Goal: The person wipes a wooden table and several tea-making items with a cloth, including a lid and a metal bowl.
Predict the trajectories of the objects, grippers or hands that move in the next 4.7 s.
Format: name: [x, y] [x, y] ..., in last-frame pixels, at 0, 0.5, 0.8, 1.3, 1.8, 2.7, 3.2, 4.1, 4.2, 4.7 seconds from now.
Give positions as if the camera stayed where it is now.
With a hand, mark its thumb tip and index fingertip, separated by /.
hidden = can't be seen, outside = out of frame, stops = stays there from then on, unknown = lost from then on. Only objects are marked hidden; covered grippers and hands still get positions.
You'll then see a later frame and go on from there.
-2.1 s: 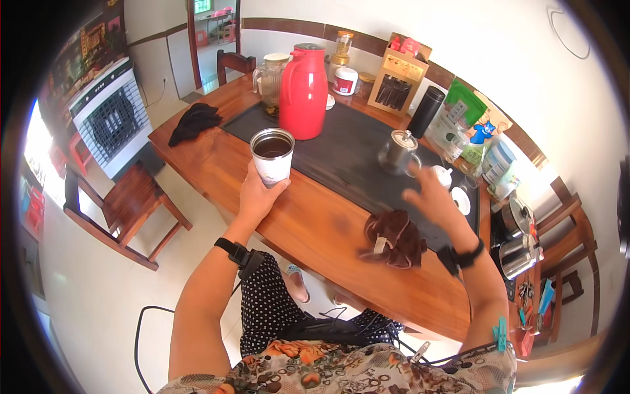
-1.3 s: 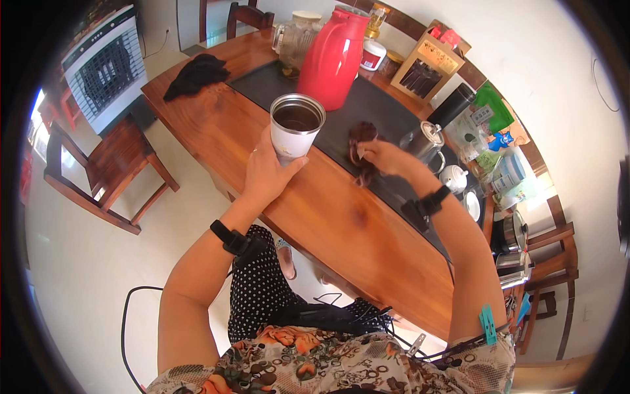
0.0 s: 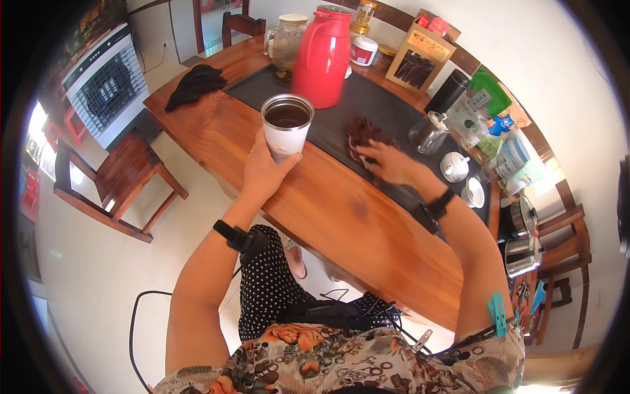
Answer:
white steel-rimmed tumbler: [286, 125] [289, 125] [290, 128] [288, 127] [284, 126] [243, 117] [231, 110] [234, 102] stops
brown cloth: [364, 141] [400, 182] [335, 128] [340, 142] [437, 227] [366, 180] [263, 111] [312, 138] [330, 148] [374, 187]
left hand: [299, 156]/[273, 124] [300, 155]/[275, 124] [301, 157]/[275, 125] [301, 156]/[272, 121] [299, 154]/[272, 126] [259, 139]/[234, 117] [247, 130]/[225, 108] [249, 123]/[226, 105] stops
right hand: [374, 169]/[359, 150] [402, 195]/[389, 179] [341, 150]/[326, 136] [347, 164]/[336, 150] [434, 253]/[436, 232] [367, 179]/[361, 162] [261, 111]/[256, 90] [321, 152]/[317, 129] [338, 163]/[335, 138] [330, 94]/[338, 75]

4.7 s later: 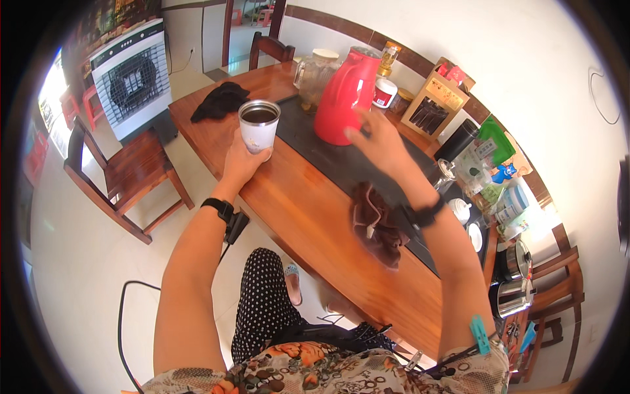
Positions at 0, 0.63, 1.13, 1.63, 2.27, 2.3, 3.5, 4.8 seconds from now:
brown cloth: [377, 225] [377, 225] [377, 225] [377, 225] [373, 182] [368, 178] [358, 147] [341, 133]
red thermos jug: [346, 98] [353, 111] [408, 124] [411, 126] [410, 119] stops
right hand: [350, 134]/[358, 117] [384, 83]/[380, 95] [434, 105]/[429, 116] [443, 109]/[437, 118] [386, 173]/[378, 155] [383, 169]/[377, 148] [356, 137]/[363, 135] [340, 123]/[345, 120]

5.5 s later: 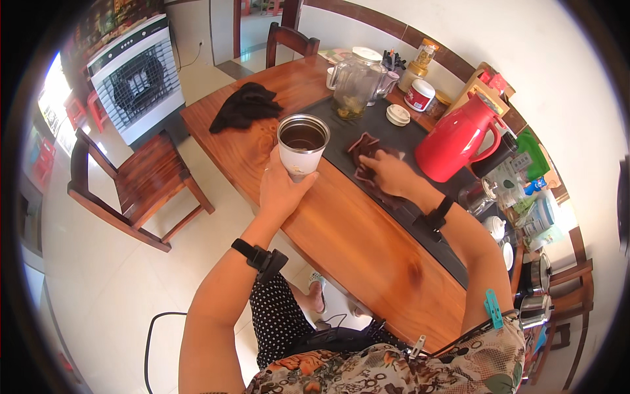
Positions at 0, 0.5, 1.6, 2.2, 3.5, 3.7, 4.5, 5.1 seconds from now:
white steel-rimmed tumbler: [302, 146] [300, 147] [284, 138] [297, 148] stops
glass tea pitcher: [356, 85] [360, 80] [453, 187] [469, 228] [464, 223] [466, 226] [469, 220] [475, 222]
white pitcher lid: [367, 54] [366, 56] [486, 159] [505, 211] [398, 228] [395, 228] [386, 224] [386, 224]
small white paper cup: hidden hidden [354, 87] [354, 87] [354, 87] [354, 87] [337, 77] [322, 73]
left hand: [315, 175]/[287, 145] [313, 175]/[286, 146] [295, 161]/[252, 136] [492, 221]/[501, 177] [404, 236]/[399, 186] [414, 228]/[411, 181] [347, 92]/[331, 78] [326, 81]/[320, 73]
right hand: [374, 178]/[363, 158] [324, 75]/[334, 76] [486, 175]/[477, 184] [489, 218]/[482, 227] [479, 228]/[478, 243] [482, 231]/[479, 244] [492, 229]/[486, 243] [495, 239]/[486, 249]

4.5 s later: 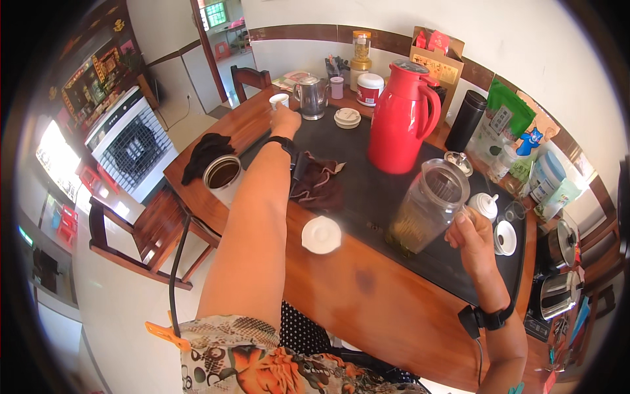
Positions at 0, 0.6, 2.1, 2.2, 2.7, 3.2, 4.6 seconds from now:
glass tea pitcher: [428, 207] [434, 207] [477, 295] [474, 304] [474, 306] [474, 301] [471, 300]
small white paper cup: [280, 102] [276, 101] [401, 301] [398, 307] [399, 323] [403, 306] [402, 311]
left hand: [296, 112]/[279, 104] [283, 107]/[277, 101] [403, 279]/[396, 273] [401, 289]/[394, 283] [399, 311]/[404, 268] [409, 306]/[405, 256] [410, 309]/[410, 274]
right hand: [459, 211]/[458, 230] [461, 223]/[457, 237] [478, 281]/[494, 277] [475, 291]/[494, 290] [463, 294]/[488, 289] [457, 297]/[481, 282] [457, 297]/[474, 281]

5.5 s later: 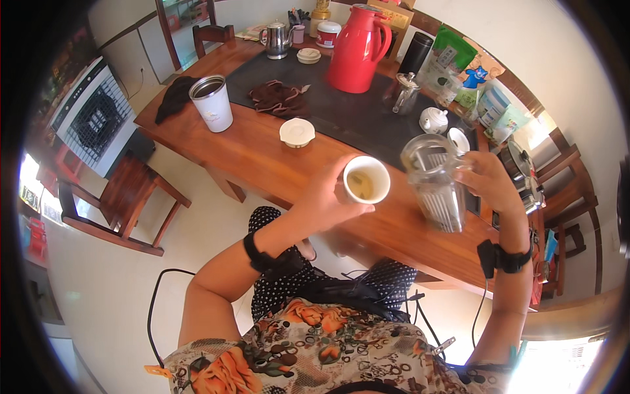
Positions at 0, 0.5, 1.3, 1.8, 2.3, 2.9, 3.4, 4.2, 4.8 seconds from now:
glass tea pitcher: [435, 183] [449, 194] [422, 166] [402, 142] [384, 122] [361, 87] [360, 90] [324, 63] [315, 47]
small white paper cup: [365, 181] [370, 320] [339, 252] [332, 119] [330, 95] [328, 35] [305, 63] [277, 103] [280, 106]
left hand: [370, 210]/[364, 157] [404, 321]/[396, 280] [339, 298]/[364, 209] [340, 137]/[332, 109] [337, 110]/[328, 91] [329, 53]/[324, 27] [352, 39]/[377, 32] [290, 111]/[276, 99] [294, 120]/[279, 103]
right hand: [451, 176]/[459, 178] [484, 191]/[486, 198] [459, 163]/[456, 173] [438, 139]/[432, 154] [418, 111]/[411, 125] [373, 78]/[375, 91] [371, 79]/[372, 92] [337, 54]/[336, 65] [321, 39]/[320, 47]

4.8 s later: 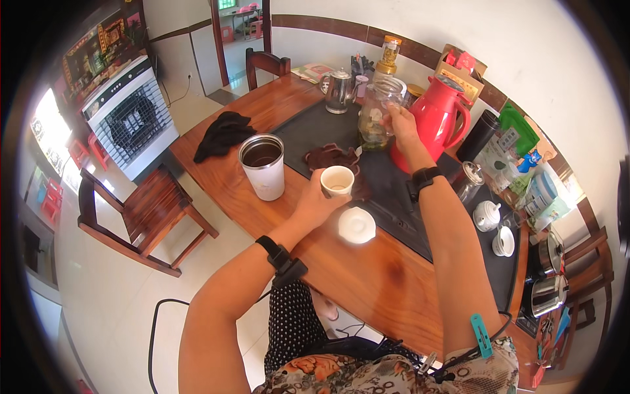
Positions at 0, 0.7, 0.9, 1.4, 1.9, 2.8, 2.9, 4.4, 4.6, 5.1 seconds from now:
brown cloth: [333, 161] [333, 161] [333, 161] [333, 161] [333, 161] [333, 161] [333, 161] [356, 182] [401, 229] [480, 320]
white pitcher lid: [356, 226] [356, 226] [356, 226] [356, 226] [350, 229] [407, 66] [406, 67] [392, 82] stops
small white paper cup: [337, 182] [376, 194] [377, 195] [397, 167] stops
left hand: [348, 199]/[334, 173] [375, 208]/[372, 175] [379, 216]/[370, 177] [296, 205]/[284, 189] [298, 207]/[289, 196] [303, 213]/[294, 204] [303, 214]/[294, 204] [293, 179]/[246, 159] [289, 176]/[256, 163] [279, 169]/[247, 156]
right hand: [386, 102]/[383, 111] [365, 206]/[380, 165] [367, 206]/[377, 173] [385, 169]/[401, 156] [350, 236]/[343, 197] [393, 77]/[408, 55] [393, 75]/[408, 54] [368, 212]/[368, 192] [406, 263]/[407, 243] [474, 338]/[484, 333]

